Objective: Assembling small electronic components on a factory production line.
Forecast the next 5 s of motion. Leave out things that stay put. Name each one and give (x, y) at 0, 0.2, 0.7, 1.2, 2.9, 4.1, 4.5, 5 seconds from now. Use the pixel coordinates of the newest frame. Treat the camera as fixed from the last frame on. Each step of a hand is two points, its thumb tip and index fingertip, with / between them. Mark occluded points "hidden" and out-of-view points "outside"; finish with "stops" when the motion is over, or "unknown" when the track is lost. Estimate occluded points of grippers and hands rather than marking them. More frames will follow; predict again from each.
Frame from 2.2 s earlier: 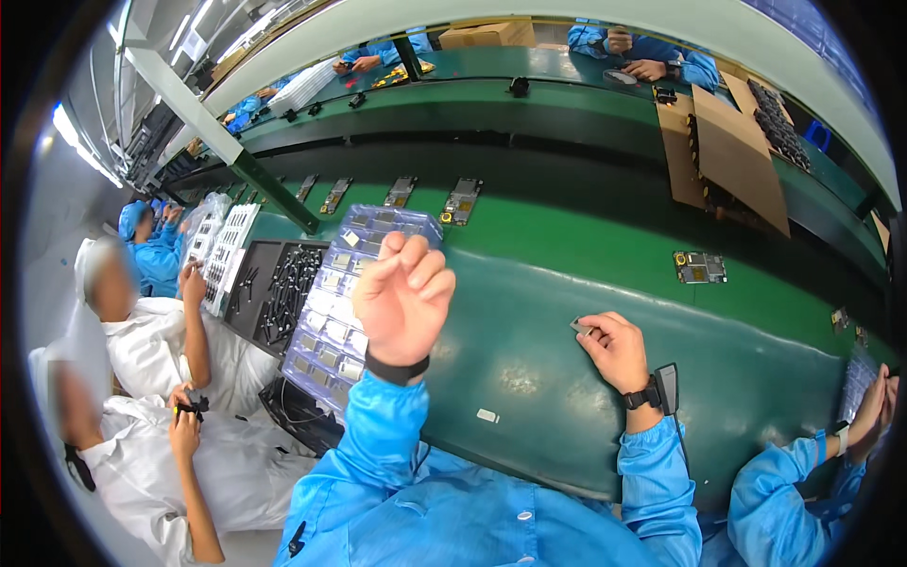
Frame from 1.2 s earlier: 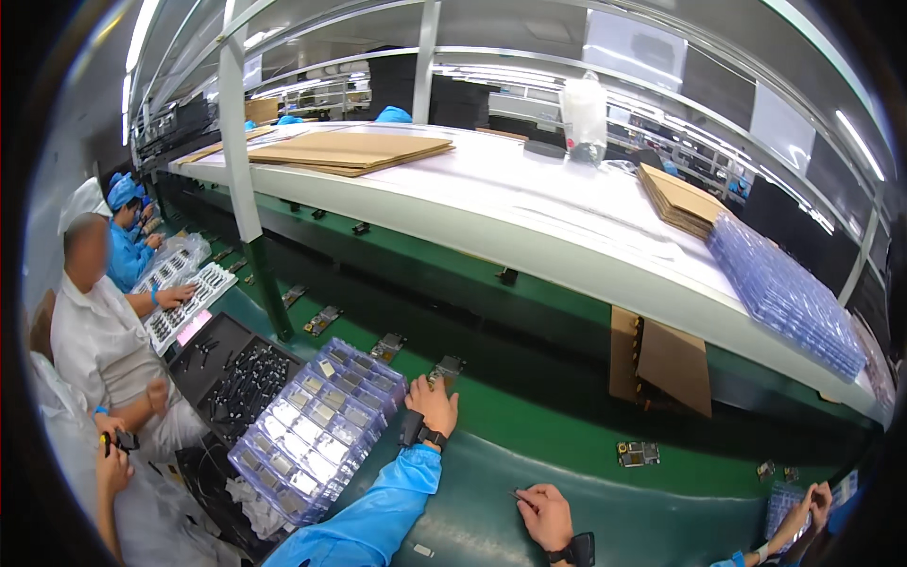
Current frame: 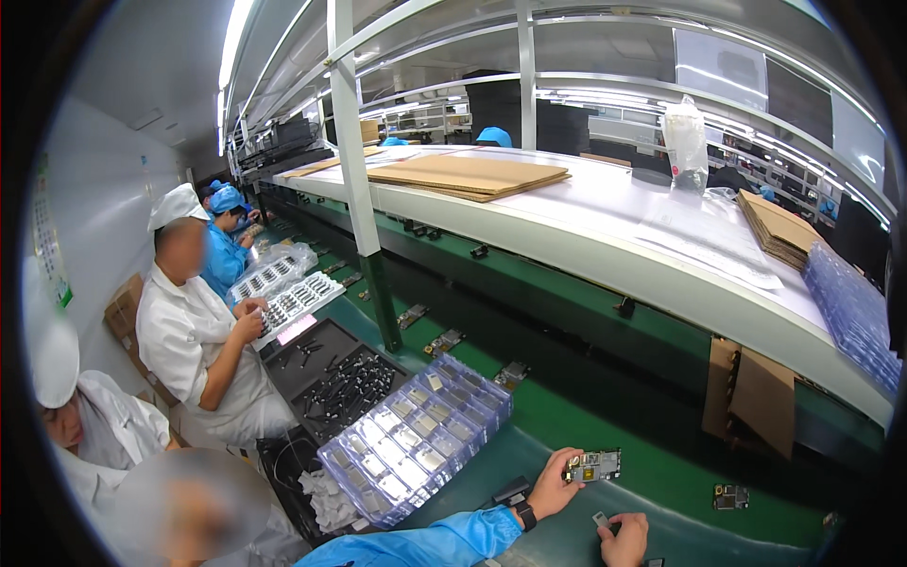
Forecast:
circuit board with yellow ring: (592, 465) (595, 467) (603, 520) (611, 519) (594, 530) stops
small metal shield cover: (601, 520) (600, 522) (599, 527) (598, 532) (583, 547) stops
left hand: (578, 482)/(582, 451) (580, 485)/(585, 453) (578, 508)/(594, 498) (586, 533)/(584, 533) (574, 543)/(582, 534) (577, 544)/(582, 534) (581, 539)/(588, 533) (583, 538)/(590, 534)
right hand: (608, 524)/(615, 522) (605, 527)/(612, 524) (624, 542)/(630, 534) (600, 544)/(608, 534) (587, 564)/(592, 549) (591, 565)/(597, 549) stops

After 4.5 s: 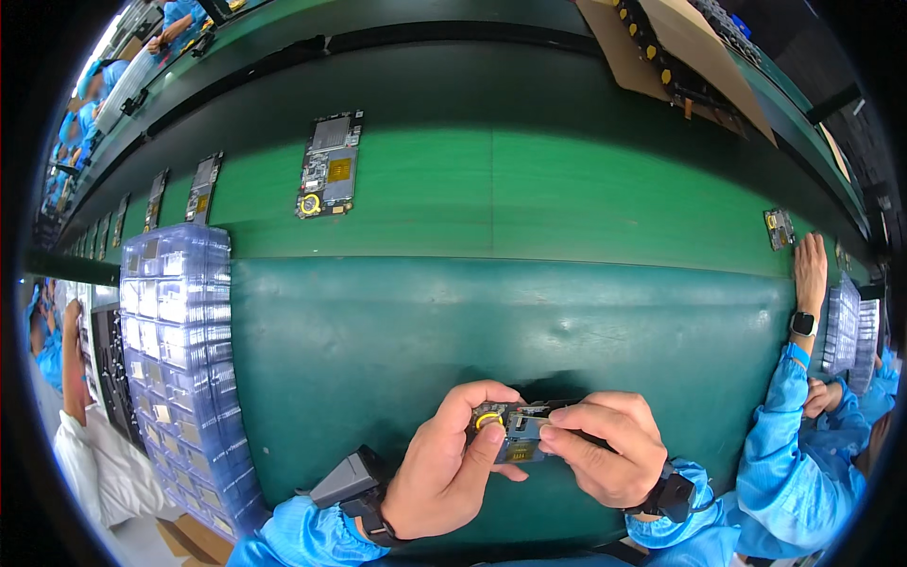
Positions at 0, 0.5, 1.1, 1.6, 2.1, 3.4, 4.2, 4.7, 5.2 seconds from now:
circuit board with yellow ring: (524, 431) (529, 431) (529, 437) (531, 443) (529, 442) (532, 442) (544, 454) (539, 452) (547, 453)
small metal shield cover: (527, 424) (530, 424) (530, 434) (529, 439) (528, 435) (530, 442) (540, 450) (535, 440) (542, 445)
left hand: (501, 426)/(511, 393) (505, 427)/(516, 395) (509, 430)/(518, 403) (499, 426)/(522, 403) (502, 427)/(522, 403) (520, 446)/(516, 420) (527, 440)/(520, 412) (522, 430)/(516, 406) (522, 455)/(524, 413)
right hand: (557, 446)/(549, 430) (561, 444)/(550, 427) (561, 451)/(550, 435) (560, 455)/(550, 442) (559, 451)/(550, 438) (556, 462)/(550, 454) (552, 453)/(549, 429) (548, 453)/(538, 420) (556, 449)/(556, 426)

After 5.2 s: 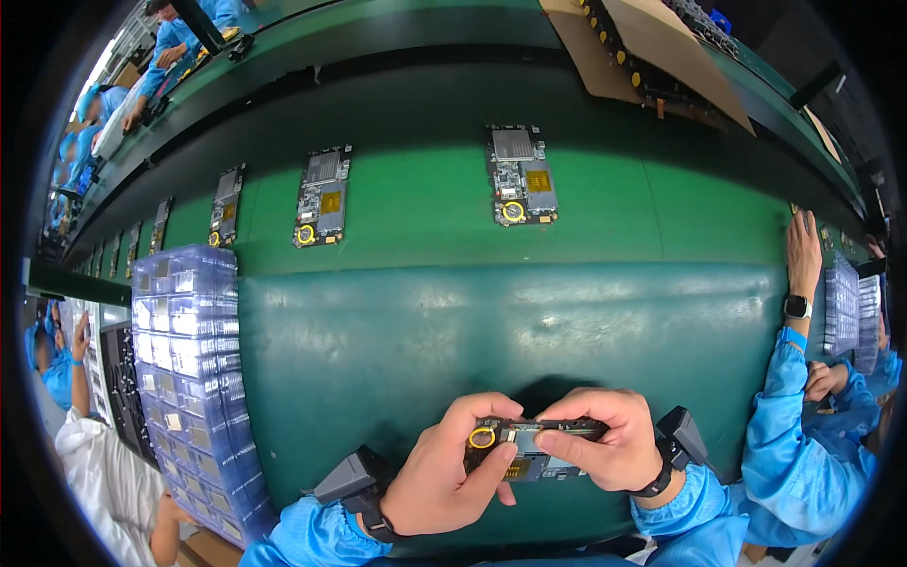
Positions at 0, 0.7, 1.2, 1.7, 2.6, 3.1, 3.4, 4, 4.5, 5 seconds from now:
circuit board with yellow ring: (533, 448) (537, 453) (512, 442) (521, 378) (520, 178) stops
circuit board with yellow ring: (322, 196) (322, 196) (322, 196) (322, 196) (360, 399) outside (271, 442) (507, 466) (486, 455) (481, 455)
small metal shield cover: (527, 441) (526, 447) (518, 420) (523, 340) hidden hidden hidden (454, 178) stops
small metal shield cover: hidden hidden hidden hidden hidden (210, 400) (273, 422) (509, 452) (495, 441) (487, 438)
left hand: (509, 451)/(509, 410) (503, 444)/(510, 414) (502, 413)/(507, 384) (406, 203)/(354, 195) (315, 414)/(309, 347) (325, 561)/(285, 521) (277, 461)/(273, 437) (471, 448)/(477, 413) (458, 442)/(464, 402) (458, 446)/(462, 403)
right hand: (541, 444)/(540, 422) (541, 458)/(539, 430) (529, 438)/(532, 388) (552, 367)/(556, 335) (280, 321)/(259, 314) (217, 401)/(215, 386) (475, 261)/(462, 247) (548, 462)/(531, 460) (521, 454)/(507, 453) (517, 449)/(500, 448)

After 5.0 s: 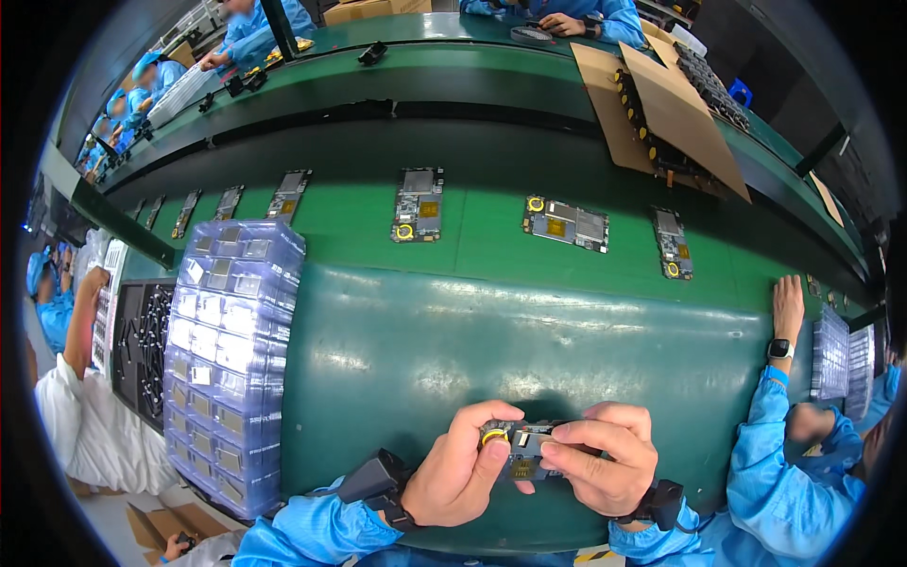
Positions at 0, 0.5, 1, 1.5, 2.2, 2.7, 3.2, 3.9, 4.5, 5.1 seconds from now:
circuit board with yellow ring: (531, 449) (524, 453) (512, 447) (502, 448) (498, 421) (487, 411) (469, 412) (440, 411) (443, 404) (428, 417)
small metal shield cover: (529, 444) (524, 450) (515, 448) (506, 446) (496, 428) (483, 425) (471, 422) (450, 424) (452, 416) (434, 415)
left hand: (504, 446)/(512, 409) (508, 453)/(503, 423) (500, 450)/(489, 422) (497, 449)/(483, 421) (474, 443)/(459, 425) (462, 444)/(444, 428) (448, 432)/(432, 414) (438, 432)/(422, 406) (436, 427)/(428, 414) (413, 404)/(414, 386)
right hand: (551, 459)/(544, 449) (548, 463)/(538, 454) (532, 466)/(525, 452) (525, 461)/(516, 449) (526, 476)/(547, 475) (488, 492)/(505, 482) (480, 462)/(501, 450) (470, 423)/(483, 418) (462, 418)/(473, 409) (450, 421)/(453, 406)

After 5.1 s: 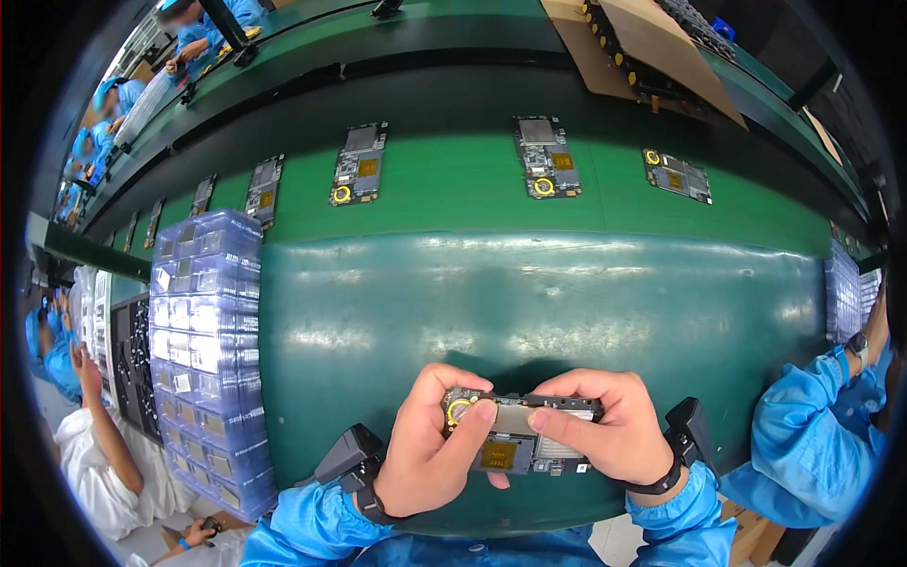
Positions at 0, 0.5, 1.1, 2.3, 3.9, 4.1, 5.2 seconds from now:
circuit board with yellow ring: (522, 432) (512, 434) (483, 402) (535, 160) stops
circuit board with yellow ring: (546, 156) (546, 156) (546, 156) (392, 300) (404, 292) (408, 304) (460, 432)
small metal shield cover: (513, 418) (498, 421) (477, 376) hidden hidden hidden (524, 147)
small metal shield cover: hidden hidden hidden hidden (201, 427) (229, 412) (485, 413)
left hand: (486, 410)/(482, 385) (490, 419)/(479, 389) (446, 348)/(450, 318) (369, 315)/(360, 287) (369, 295)/(360, 272) (364, 316)/(360, 291) (445, 427)/(442, 358)
right hand: (535, 423)/(531, 402) (527, 430)/(527, 404) (538, 405)/(513, 352) (215, 382)/(215, 372) (210, 417)/(200, 405) (231, 404)/(209, 390) (523, 431)/(506, 418)

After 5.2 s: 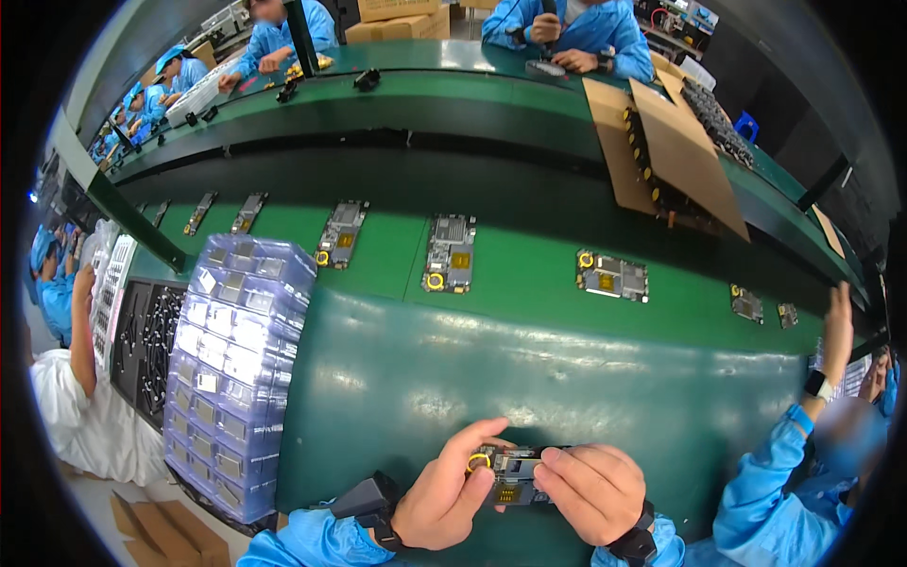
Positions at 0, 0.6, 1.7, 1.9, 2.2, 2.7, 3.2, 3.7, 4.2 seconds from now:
circuit board with yellow ring: (519, 475) (522, 473) (506, 472) (504, 472) (494, 469) (493, 465) (487, 458) (501, 393) (492, 256)
circuit board with yellow ring: (342, 234) (342, 234) (342, 234) (342, 234) (342, 234) (342, 234) (342, 234) (342, 234) (391, 300)
small metal shield cover: (524, 466) (513, 474) (502, 469) (500, 469) (491, 466) (489, 454) (481, 447) (504, 380) (492, 246)
left hand: (489, 474)/(496, 419) (486, 481)/(499, 439) (488, 476)/(486, 448) (484, 474)/(484, 448) (478, 470)/(477, 445) (470, 445)/(476, 426) (471, 438)/(470, 419) (435, 271)/(393, 252) (370, 322)/(355, 309)
right hand: (550, 484)/(544, 471) (536, 485)/(531, 476) (520, 482)/(514, 469) (516, 483)/(512, 471) (510, 474)/(506, 463) (508, 457)/(506, 437) (494, 449)/(494, 435) (504, 426)/(517, 369) (488, 295)/(507, 238)

